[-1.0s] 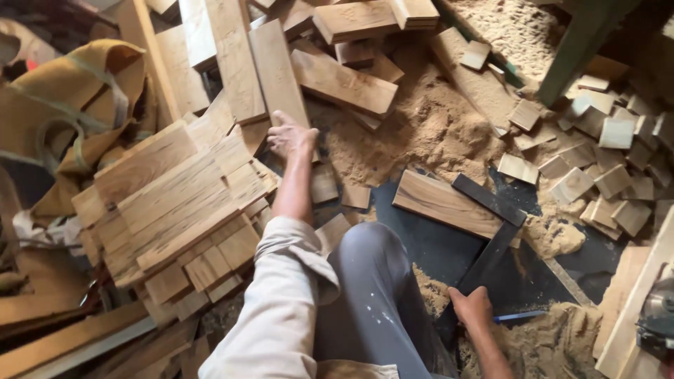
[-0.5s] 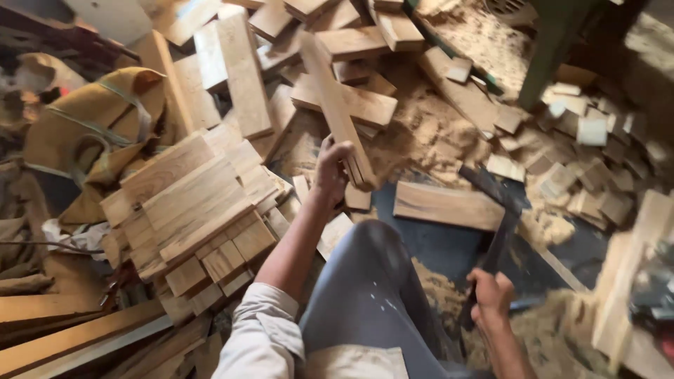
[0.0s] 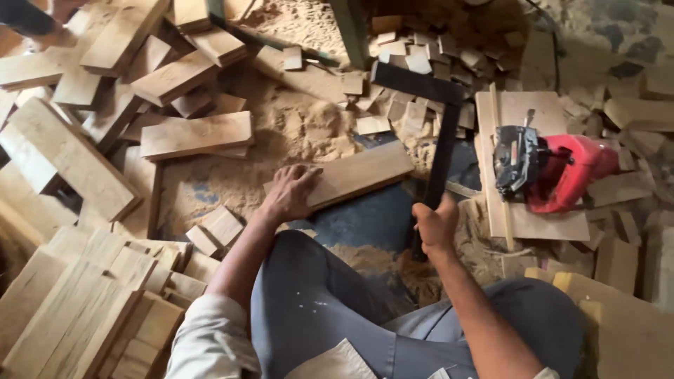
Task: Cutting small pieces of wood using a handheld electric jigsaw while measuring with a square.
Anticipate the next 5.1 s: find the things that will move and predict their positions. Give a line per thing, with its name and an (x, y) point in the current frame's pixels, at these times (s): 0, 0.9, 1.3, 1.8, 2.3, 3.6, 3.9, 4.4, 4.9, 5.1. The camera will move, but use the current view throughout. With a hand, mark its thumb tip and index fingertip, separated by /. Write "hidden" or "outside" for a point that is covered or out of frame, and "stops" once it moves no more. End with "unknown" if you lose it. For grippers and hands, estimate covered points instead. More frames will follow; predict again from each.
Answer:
long light wooden plank: (342, 177) (333, 187) (334, 188) (332, 193) (328, 188) (315, 188) stops
black metal try square: (445, 137) (377, 195) (375, 193) (374, 210) (369, 206) (358, 201) stops
red electric saw with wooden base plate: (542, 166) (542, 166) (542, 166) (542, 166) (546, 181) (393, 201) (390, 200) stops
left hand: (305, 199)/(316, 164) (360, 172)/(343, 149) (352, 163)/(336, 149) (358, 174)/(342, 158) (353, 169)/(338, 153) (346, 166)/(323, 160) stops
right hand: (416, 205)/(423, 204) (380, 242)/(392, 237) (373, 240)/(389, 229) (498, 200)/(496, 199) (593, 177)/(615, 163) (419, 212)/(418, 216) (416, 210)/(414, 213) stops

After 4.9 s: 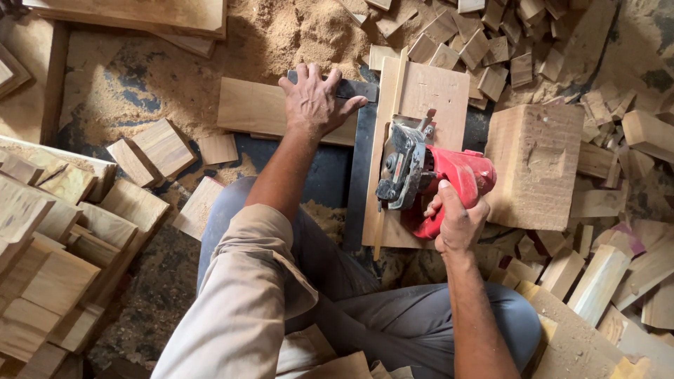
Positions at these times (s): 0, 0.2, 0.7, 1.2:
right hand: (445, 183)/(443, 182) (445, 182)/(443, 182) (446, 177)/(443, 179) (448, 165)/(446, 166)

